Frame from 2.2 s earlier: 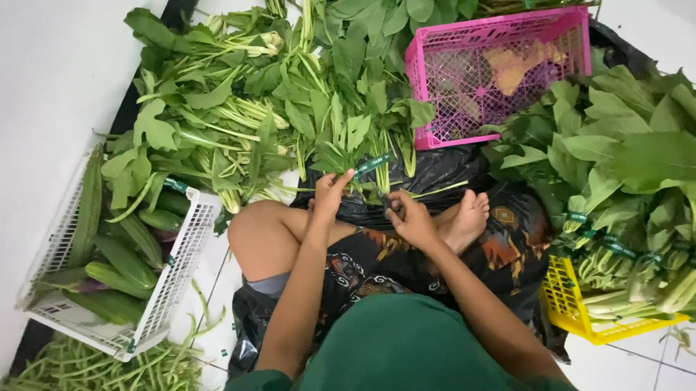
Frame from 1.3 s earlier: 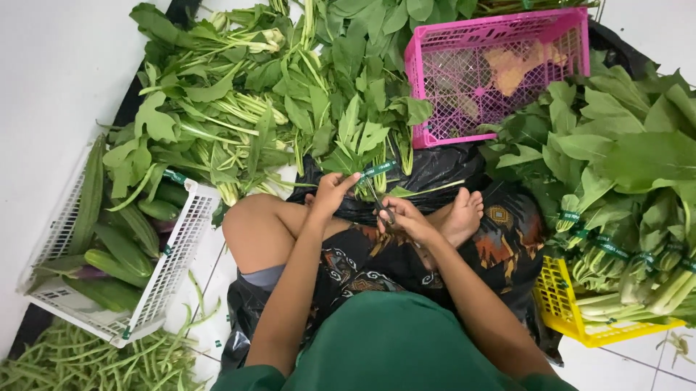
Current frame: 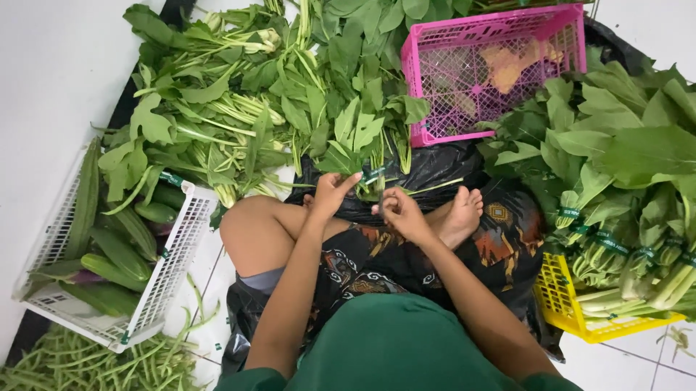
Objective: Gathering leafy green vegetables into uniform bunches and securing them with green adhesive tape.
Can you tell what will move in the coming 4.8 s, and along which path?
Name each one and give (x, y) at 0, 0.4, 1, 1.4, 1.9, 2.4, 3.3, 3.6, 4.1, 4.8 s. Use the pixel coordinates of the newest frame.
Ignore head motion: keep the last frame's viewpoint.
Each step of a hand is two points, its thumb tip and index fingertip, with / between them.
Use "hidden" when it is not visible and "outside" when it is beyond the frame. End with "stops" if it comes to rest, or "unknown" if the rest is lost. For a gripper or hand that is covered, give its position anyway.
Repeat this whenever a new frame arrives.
bunch of lobed papaya leaves: (350, 147) (350, 147) (391, 158) (425, 167) (539, 153) (669, 218) (608, 194) (641, 180) stops
small green-handled scissors: (381, 197) (375, 197) hidden hidden hidden hidden (370, 212) stops
bunch of long-stemmed mustard greens: (375, 106) (375, 106) (375, 106) (375, 106) (375, 106) (375, 106) (375, 106) (375, 106) (375, 106) (380, 136)
left hand: (361, 176)/(356, 183) (362, 183)/(356, 177) (384, 190)/(386, 175) (411, 164)/(403, 160) (578, 186)/(563, 138) (672, 201)/(622, 194) (663, 252)/outside (582, 212)/(614, 180) (342, 182)/(333, 166) (365, 198)/(367, 167)
right hand: (382, 210)/(383, 197) (386, 199)/(387, 196) (405, 196)/(399, 190) (472, 222)/(465, 216) (576, 245)/(581, 235) outside (659, 255)/outside outside (437, 175)/(435, 171) (383, 199)/(398, 191)

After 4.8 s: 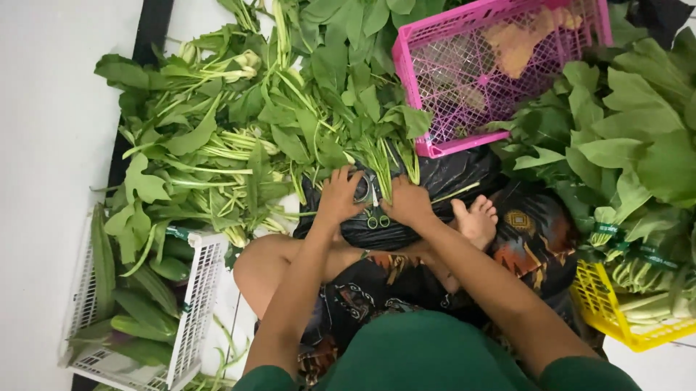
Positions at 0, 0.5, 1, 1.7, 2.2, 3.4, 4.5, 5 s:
bunch of long-stemmed mustard greens: (370, 139) (375, 142) (331, 152) (300, 145) (295, 143) (307, 146) (314, 140) (314, 140)
left hand: (364, 205)/(361, 172) (367, 203)/(352, 174) (360, 176)/(364, 168) (323, 166)/(319, 167) (317, 152)/(298, 160) (271, 163)/(273, 165) (179, 157)/(193, 156) (226, 156)/(234, 153)
right hand: (384, 200)/(399, 188) (395, 195)/(402, 185) (379, 218)/(375, 197) (344, 169)/(349, 150) (379, 154)/(374, 156) (364, 214)/(363, 208) (210, 147)/(207, 128) (330, 178)/(332, 135)

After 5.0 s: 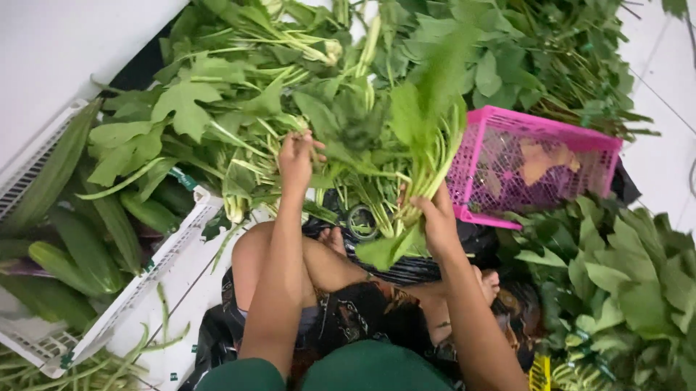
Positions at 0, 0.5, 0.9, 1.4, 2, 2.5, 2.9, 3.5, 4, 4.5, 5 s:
bunch of long-stemmed mustard greens: (370, 163) (413, 173) (396, 181) (424, 153) (377, 166) (377, 171) (382, 173) (388, 163) (388, 162) stops
left hand: (307, 134)/(311, 134) (392, 185)/(369, 166) (406, 194)/(413, 203) (450, 204)/(430, 200) (368, 204)/(347, 196) (360, 210)/(348, 184) (395, 205)/(365, 179) (398, 180)/(400, 190) (419, 155)/(398, 153) (381, 200)/(365, 198) (393, 179)/(366, 163)
right hand: (414, 202)/(427, 166) (436, 232)/(457, 204) (437, 258)/(454, 220) (438, 231)/(459, 201) (414, 221)/(432, 209) (417, 228)/(421, 213) (407, 228)/(417, 212) (415, 228)/(422, 210) (420, 227)/(429, 210) (406, 228)/(417, 204) (410, 226)/(417, 212)

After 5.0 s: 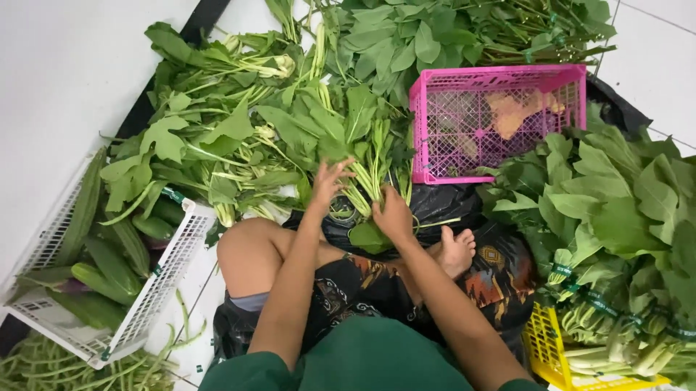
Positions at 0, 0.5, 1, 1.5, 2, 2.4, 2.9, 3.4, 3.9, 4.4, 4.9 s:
bunch of long-stemmed mustard greens: (350, 152) (348, 155) (346, 155) (345, 153) (340, 154) (341, 151) (337, 148) (332, 148) (343, 148) (370, 152) (349, 127)
left hand: (342, 160)/(324, 155) (341, 185)/(335, 184) (356, 197)/(345, 193) (357, 194)/(339, 191) (353, 189)/(352, 187) (359, 185)/(350, 189) (355, 177)/(352, 186) (358, 189)/(347, 189) (367, 184)/(355, 179) (382, 201)/(372, 191) (370, 162)/(343, 157)
right hand: (377, 203)/(383, 190) (380, 205)/(387, 193) (377, 207)/(387, 188) (372, 199)/(381, 194) (373, 194)/(377, 196) (365, 206)/(368, 200) (372, 195)/(373, 181) (395, 193)/(389, 187) (397, 211)/(399, 203) (394, 154)/(380, 157) (377, 145)/(381, 141)

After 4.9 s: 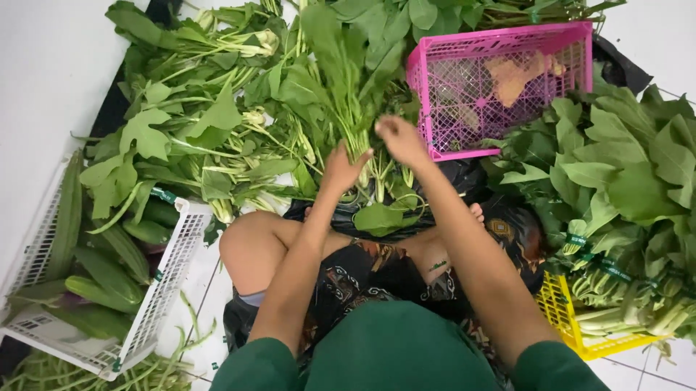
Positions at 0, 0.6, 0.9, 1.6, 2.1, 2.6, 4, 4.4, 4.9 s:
roll of green tape: hidden hidden (343, 183) (353, 209) (346, 211) (373, 200) (359, 196) (383, 140) (390, 140)
single leaf with thin stalk: hidden (409, 172) (406, 187) (405, 153) (407, 178) (397, 186) (376, 217) stops
left hand: (372, 146)/(343, 141) (359, 197)/(352, 179) (349, 202)/(346, 196) (360, 222)/(347, 216) (364, 220)/(349, 222) (371, 202)/(368, 193) (346, 190)/(348, 178) (372, 146)/(376, 136) (385, 152)/(388, 137)
right hand: (378, 127)/(382, 122) (403, 209)/(406, 183) (406, 217)/(406, 212) (427, 175)/(422, 173) (423, 154)/(412, 142) (407, 200)/(401, 190) (383, 195)/(381, 193) (415, 131)/(386, 147) (391, 151)/(396, 134)

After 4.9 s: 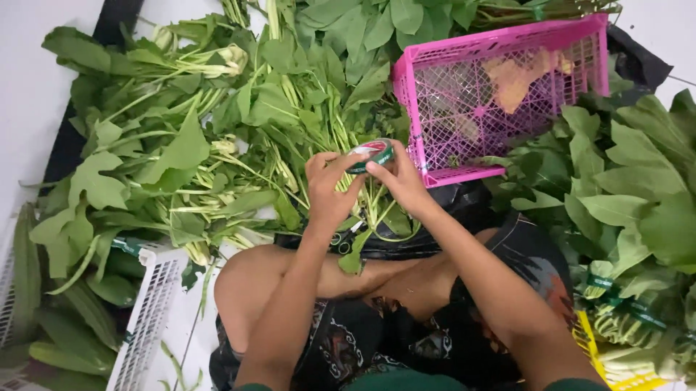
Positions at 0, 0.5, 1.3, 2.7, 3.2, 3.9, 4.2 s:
roll of green tape: (370, 155) (370, 151) (368, 149) (354, 170) (346, 168) (356, 175) (361, 169)
left hand: (363, 172)/(363, 157) (357, 163)/(353, 141) (350, 161)/(342, 152) (337, 162)/(355, 147) (338, 167)/(342, 146) (376, 199)/(360, 147) (378, 192)/(357, 147)
right hand: (372, 167)/(379, 143) (383, 152)/(374, 141) (378, 161)/(387, 130) (362, 180)/(359, 166) (363, 178)/(360, 171) (383, 166)/(379, 171) (383, 165)/(383, 169)

